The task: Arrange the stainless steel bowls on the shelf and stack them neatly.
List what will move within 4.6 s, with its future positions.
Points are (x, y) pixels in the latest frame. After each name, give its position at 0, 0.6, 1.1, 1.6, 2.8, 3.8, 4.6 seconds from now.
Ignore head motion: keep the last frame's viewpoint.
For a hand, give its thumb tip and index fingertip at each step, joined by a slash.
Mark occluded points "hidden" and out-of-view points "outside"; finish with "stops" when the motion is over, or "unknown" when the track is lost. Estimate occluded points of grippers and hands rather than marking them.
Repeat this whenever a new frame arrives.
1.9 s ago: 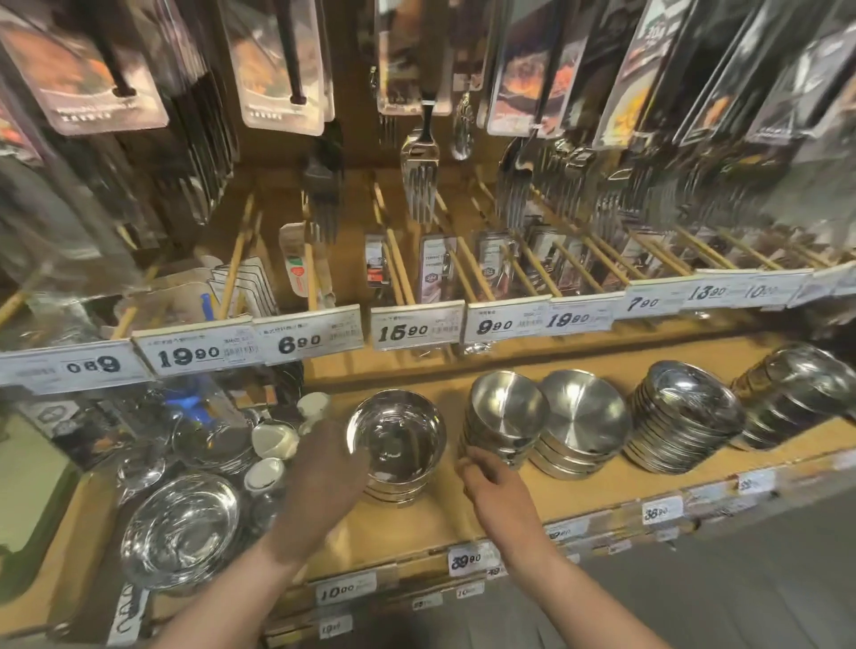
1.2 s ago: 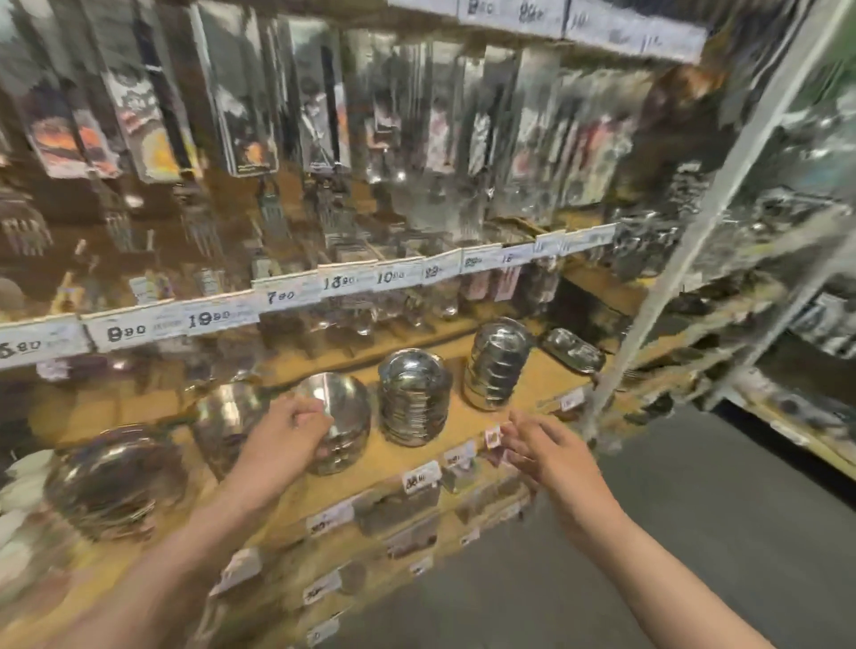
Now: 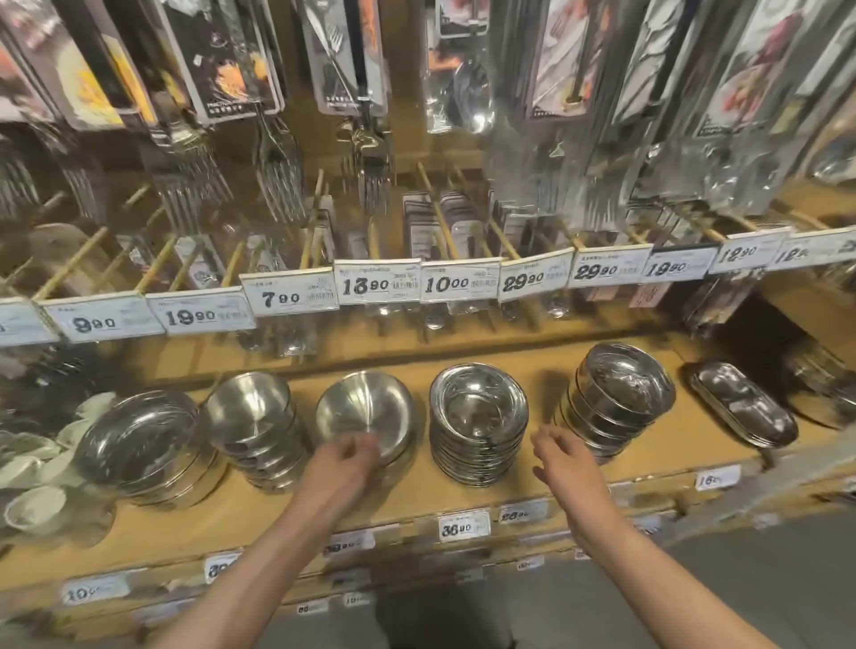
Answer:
tall stack of wide-rimmed steel bowls: (477, 422) (477, 422) (479, 418) (476, 418) (608, 495) (725, 409) (677, 365)
left hand: (376, 439)/(383, 448) (443, 408)/(429, 403) (438, 417)/(433, 404) (437, 422)/(455, 413) (556, 481)/(565, 464) (687, 388)/(716, 389) (651, 364)/(661, 358)
right hand: (533, 432)/(524, 429) (534, 397)/(529, 384) (509, 407)/(501, 367) (528, 393)/(498, 394) (695, 479)/(628, 461) (785, 389)/(730, 389) (733, 348)/(688, 355)

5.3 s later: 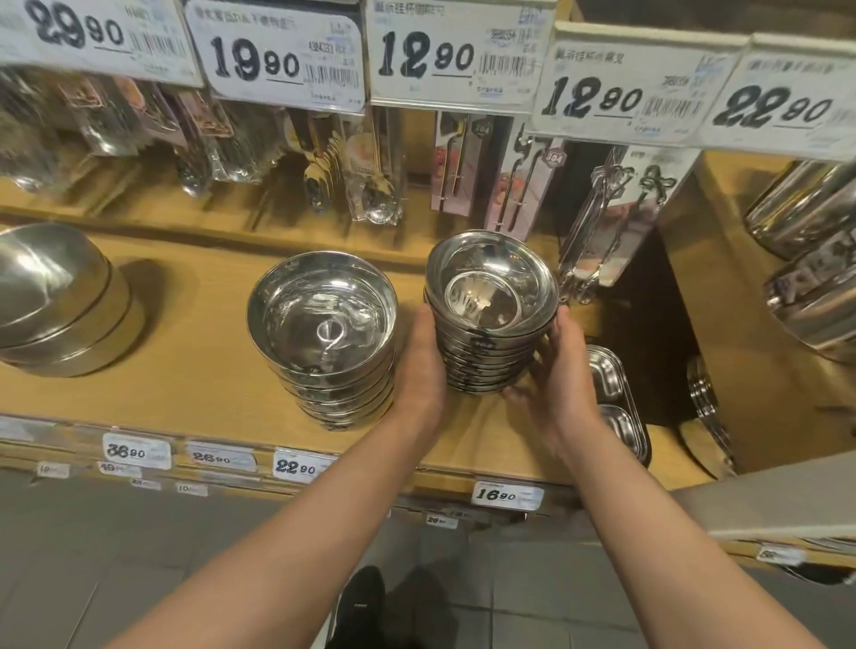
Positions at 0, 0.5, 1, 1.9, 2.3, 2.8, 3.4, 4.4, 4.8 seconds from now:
left hand: (430, 298)/(466, 305) (436, 302)/(434, 293) (431, 301)/(438, 284) (272, 457)/(308, 462) outside/(15, 433) outside outside outside outside
right hand: (557, 305)/(520, 307) (553, 311)/(528, 306) (549, 305)/(533, 304) (544, 427)/(514, 412) (327, 453)/(305, 443) outside outside outside outside

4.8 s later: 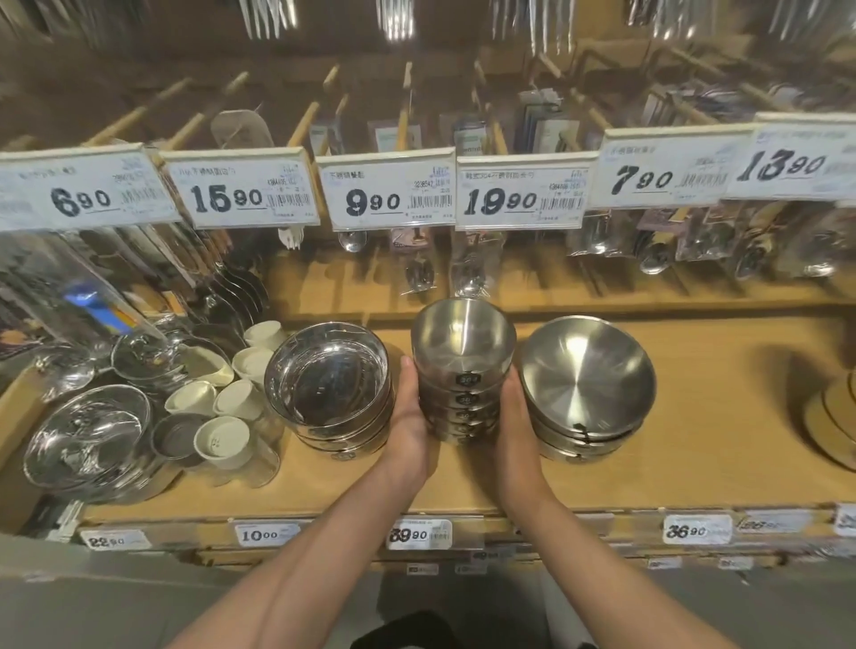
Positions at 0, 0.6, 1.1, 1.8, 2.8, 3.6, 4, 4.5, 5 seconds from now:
stack of small brushed steel bowls: (461, 367) (468, 404) (607, 452) (787, 410) (764, 403) stops
stack of wide polished steel bowls: (332, 388) (332, 388) (332, 388) (332, 388) (332, 388) (332, 388) (334, 374) (328, 354) (328, 361)
left hand: (410, 353)/(451, 355) (407, 398)/(451, 383) (538, 445)/(579, 444) (754, 399)/(769, 399) (726, 421)/(753, 425) (290, 451)/(275, 425) (328, 418)/(291, 372) (320, 402)/(293, 350) (342, 455)/(323, 424)
right hand: (497, 371)/(488, 347) (516, 420)/(510, 381) (732, 497)/(674, 426) outside/(836, 396) (850, 462)/(798, 448) (446, 414)/(432, 424) (370, 365)/(364, 356) (366, 344)/(354, 341) (453, 409)/(444, 393)

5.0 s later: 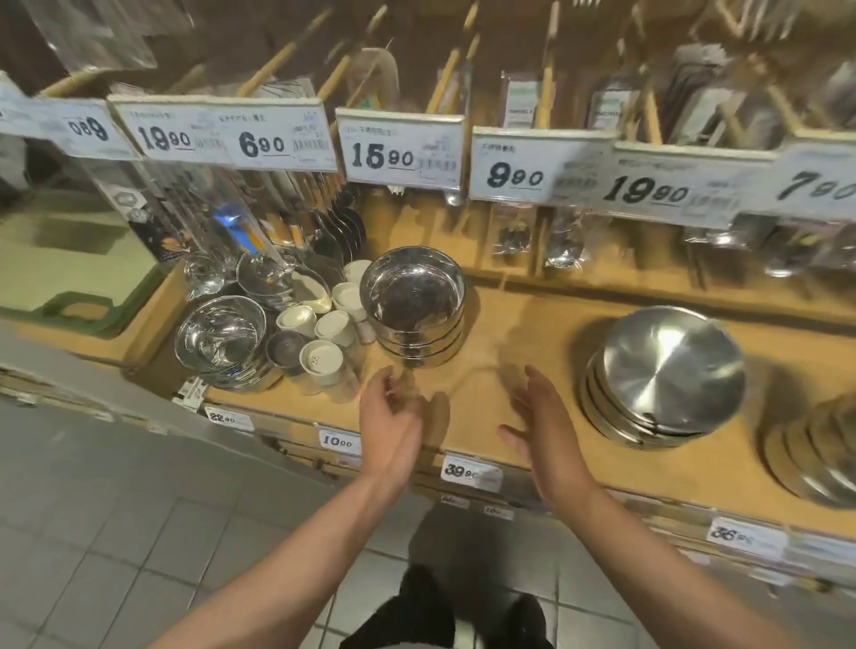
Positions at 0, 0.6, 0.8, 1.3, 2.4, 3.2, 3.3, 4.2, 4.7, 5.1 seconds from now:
stack of wide brushed steel bowls: (663, 376) (664, 377) (660, 375) (654, 375) (652, 378) (568, 332) (558, 327) (553, 334) stops
left hand: (417, 392)/(403, 362) (619, 379)/(630, 363) (611, 382)/(618, 355) (610, 369)/(605, 336) (597, 361)/(584, 338) (517, 334)/(538, 327) (512, 327)/(533, 318) (543, 424)/(553, 427) outside outside
right hand: (525, 373)/(518, 357) (778, 399)/(759, 371) (746, 382)/(729, 350) (744, 368)/(727, 339) (744, 377)/(740, 352) (627, 324)/(598, 328) (616, 316)/(588, 319) (722, 454)/(692, 444) outside outside

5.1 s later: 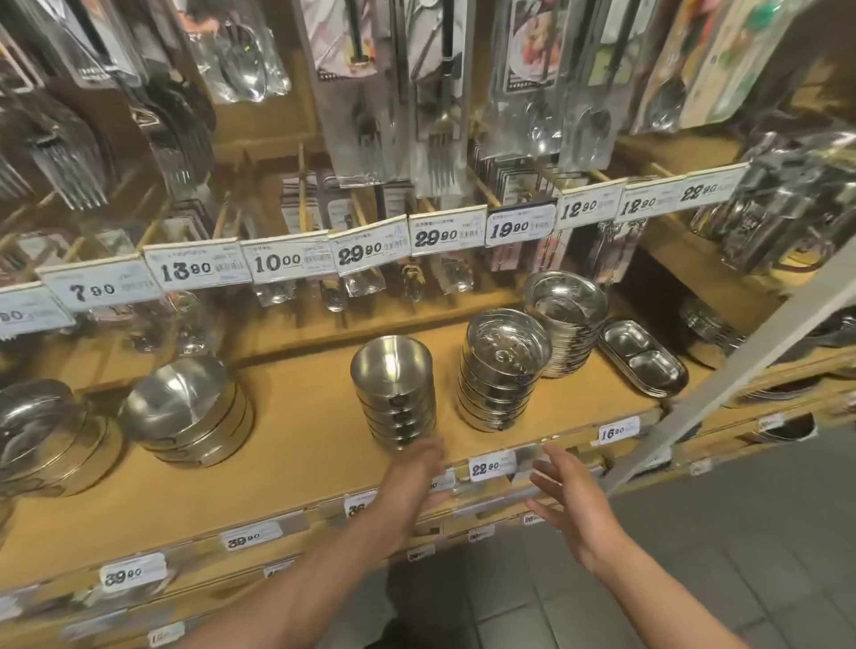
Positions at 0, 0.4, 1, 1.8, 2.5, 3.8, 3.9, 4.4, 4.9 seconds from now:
stack of small brushed steel bowls: (395, 389) (395, 389) (395, 389) (395, 389) (395, 389) (395, 389) (395, 389) (395, 389) (422, 353)
stack of small polished steel bowls: (500, 367) (500, 367) (502, 363) (529, 376) (330, 458) (269, 419) stops
left hand: (441, 447)/(448, 439) (468, 388)/(457, 375) (464, 355)/(495, 352) (476, 368)/(505, 360) (266, 462)/(305, 447) (266, 502)/(296, 503) (307, 489)/(329, 491) (345, 393)/(375, 390) (385, 349)/(405, 347)
right hand: (548, 449)/(536, 448) (560, 375)/(545, 377) (531, 340)/(508, 345) (571, 352)/(541, 343) (362, 425)/(337, 429) (417, 455)/(400, 462) (437, 447)/(418, 450) (432, 367)/(418, 375) (450, 334)/(436, 340)

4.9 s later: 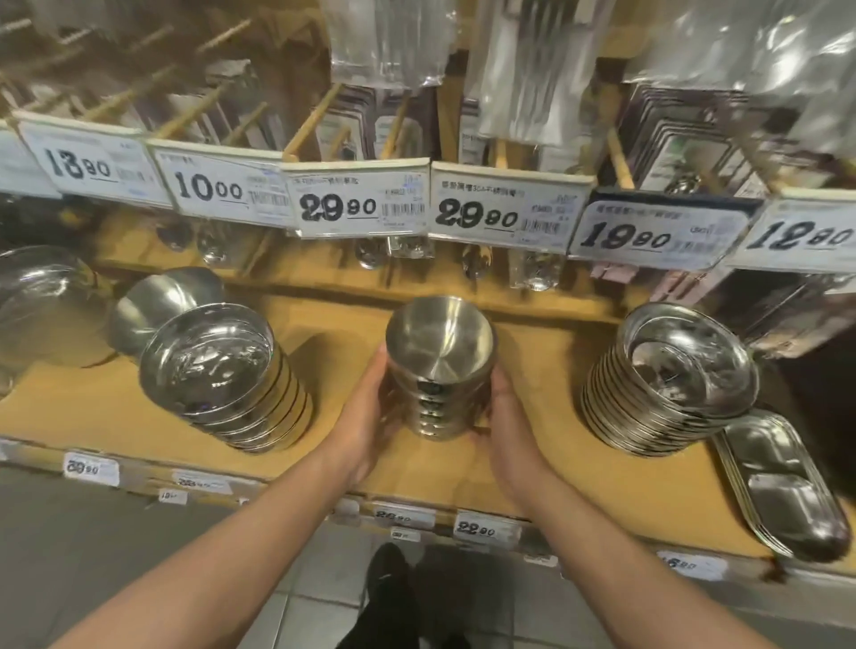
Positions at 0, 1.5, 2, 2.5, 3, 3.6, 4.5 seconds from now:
stack of small brushed steel bowls: (439, 364) (505, 352) stops
stack of small polished steel bowls: (227, 376) (227, 376) (227, 376) (227, 376) (239, 368) (311, 322) (316, 322)
left hand: (393, 342)/(423, 346) (453, 337)/(482, 347) (372, 418)/(394, 423) (156, 424)/(177, 412) (183, 347)/(237, 352) (263, 300)/(306, 308) (285, 326)/(298, 344)
right hand: (488, 352)/(464, 354) (550, 343)/(519, 344) (521, 435)/(497, 442) (350, 397)/(356, 388) (267, 364)/(255, 348) (359, 313)/(340, 317) (370, 313)/(349, 316)

